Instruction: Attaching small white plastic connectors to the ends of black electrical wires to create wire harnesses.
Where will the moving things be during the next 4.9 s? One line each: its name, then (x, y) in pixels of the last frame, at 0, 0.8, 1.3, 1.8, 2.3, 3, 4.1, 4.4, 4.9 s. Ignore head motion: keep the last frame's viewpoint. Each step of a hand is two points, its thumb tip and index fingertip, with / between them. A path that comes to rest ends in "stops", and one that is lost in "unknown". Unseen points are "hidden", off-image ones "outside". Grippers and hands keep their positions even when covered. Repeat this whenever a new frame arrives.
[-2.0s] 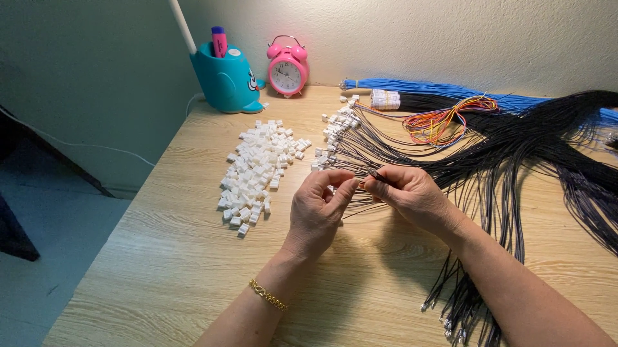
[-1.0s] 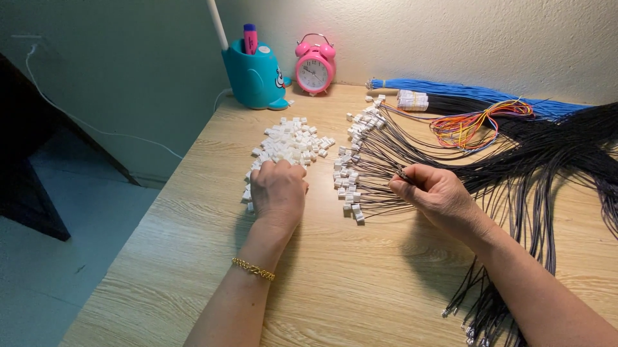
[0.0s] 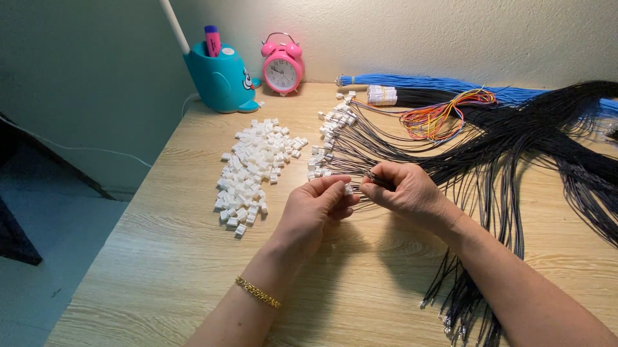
small white connector: (348, 189) (347, 187) (351, 183) (333, 184) (327, 196) hidden hidden hidden hidden
small white connector: hidden hidden hidden hidden hidden hidden (327, 187) (343, 189) (344, 190)
left hand: (345, 182)/(349, 178) (344, 182)/(345, 177) (348, 180)/(346, 174) (357, 178)/(351, 163) (349, 181)/(348, 177) (267, 205)/(267, 204) (326, 194)/(333, 188) (343, 193)/(349, 179) (346, 194)/(350, 179)
right hand: (363, 191)/(363, 188) (364, 191)/(362, 189) (358, 189)/(355, 188) (354, 178)/(354, 191) (363, 179)/(362, 184) (361, 184)/(360, 187) (360, 185)/(361, 188) (363, 190)/(363, 188) (363, 193)/(363, 192)

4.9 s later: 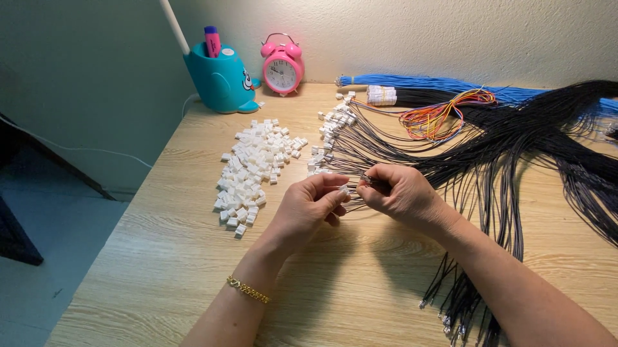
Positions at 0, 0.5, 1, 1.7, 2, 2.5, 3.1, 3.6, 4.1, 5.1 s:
bunch of black wires: (377, 182) (376, 182) (377, 181) (375, 182) (372, 184) (371, 170) (370, 175) stops
small white connector: (344, 190) (347, 188) (347, 188) (347, 186) (352, 185) (325, 189) (324, 190) hidden hidden hidden
left hand: (346, 193)/(350, 178) (351, 191)/(350, 179) (350, 190)/(350, 180) (352, 189)/(350, 180) (354, 188)/(352, 180) (344, 184)/(342, 175) (348, 179)/(348, 176) (297, 182)/(301, 168) (265, 207)/(258, 194) (333, 191)/(332, 185)
right hand: (363, 193)/(362, 192) (366, 193)/(360, 189) (367, 192)/(362, 188) (367, 193)/(362, 188) (364, 195)/(359, 190) (361, 176)/(361, 187) (358, 180)/(359, 190) (359, 183)/(361, 183) (362, 185)/(361, 186) (355, 185)/(356, 185)

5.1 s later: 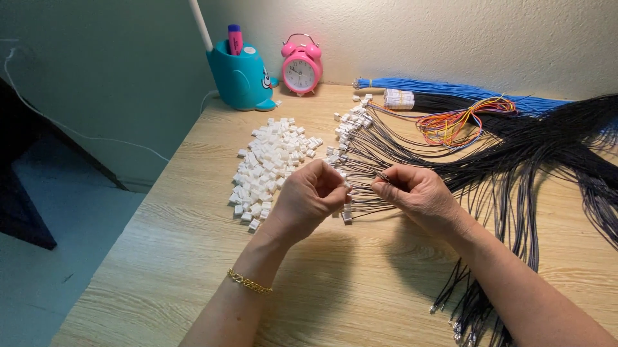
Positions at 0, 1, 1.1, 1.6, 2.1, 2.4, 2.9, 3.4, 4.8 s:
small white connector: (346, 185) (356, 187) (353, 186) (355, 184) (358, 186) (360, 185) (361, 182) (363, 184) (342, 193)
left hand: (349, 191)/(347, 184) (352, 181)/(357, 175) (348, 181)/(353, 172) (350, 181)/(355, 174) (353, 182)/(355, 176) (357, 182)/(357, 176) (357, 178)/(358, 170) (362, 183)/(365, 177) (362, 181)/(361, 181)

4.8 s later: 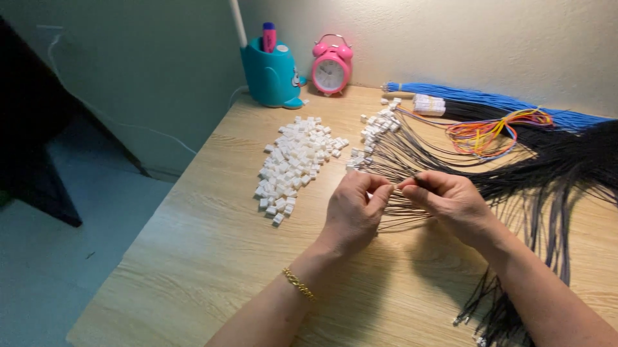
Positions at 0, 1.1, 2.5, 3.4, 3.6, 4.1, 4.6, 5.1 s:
bunch of black wires: (417, 181) (411, 187) (410, 182) (425, 172) (435, 171) (429, 181) (428, 183) (424, 184)
pile of white connectors: (295, 165) (309, 145) (320, 138) stops
small white connector: hidden hidden hidden (367, 149) (391, 178) (388, 185) stops
left hand: (391, 185)/(390, 185) (336, 174)/(295, 138) (338, 153)/(338, 144) (370, 158)/(367, 152) (393, 179)/(394, 173) (388, 184)/(393, 176) stops
right hand: (402, 189)/(400, 187) (400, 193)/(396, 195) (397, 187)/(392, 189) (406, 177)/(403, 180) (411, 178)/(412, 181) (406, 190)/(406, 190) stops

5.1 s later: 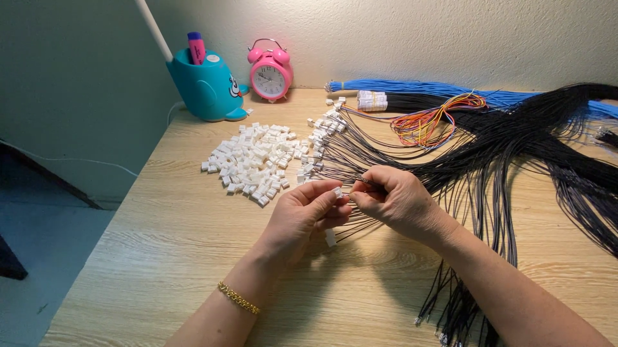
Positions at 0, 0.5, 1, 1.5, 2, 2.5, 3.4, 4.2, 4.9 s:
bunch of black wires: (373, 186) (365, 192) (374, 161) (362, 178) (364, 178) (373, 180) (375, 182) (367, 183) (362, 180)
left hand: (336, 193)/(341, 183) (338, 195)/(344, 188) (283, 175)/(288, 166) (288, 184)/(290, 183) (322, 178)/(329, 167) (344, 187)/(347, 181) (333, 191)/(335, 176) (338, 189)/(337, 179) (346, 188)/(342, 177)
right hand: (355, 199)/(357, 194) (350, 198)/(351, 198) (372, 168)/(360, 170) (355, 184)/(351, 189) (354, 186)/(351, 189) (349, 189)/(351, 189) (351, 194)/(351, 191) (350, 194)/(353, 191) (347, 185)/(345, 184)

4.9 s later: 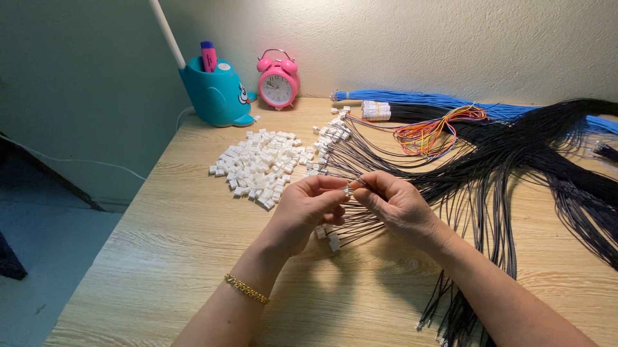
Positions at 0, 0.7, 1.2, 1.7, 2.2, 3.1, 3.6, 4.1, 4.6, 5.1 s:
small white connector: (348, 191) (328, 194) hidden hidden hidden hidden hidden hidden hidden hidden
left hand: (351, 193)/(347, 183) (354, 187)/(353, 178) (329, 186)/(332, 175) (276, 204)/(274, 194) (278, 195)/(276, 194) (334, 189)/(340, 177) (335, 187)/(341, 176) (333, 185)/(343, 178) (336, 192)/(339, 178) (338, 196)/(342, 179)
right hand: (352, 190)/(350, 190) (354, 195)/(350, 200) (362, 182)/(358, 186) (357, 187)/(354, 191) (356, 191)/(353, 193) (356, 190)/(357, 190) (353, 194)/(355, 193) (354, 195)/(356, 194) (358, 193)/(359, 191) (355, 199)/(357, 197)

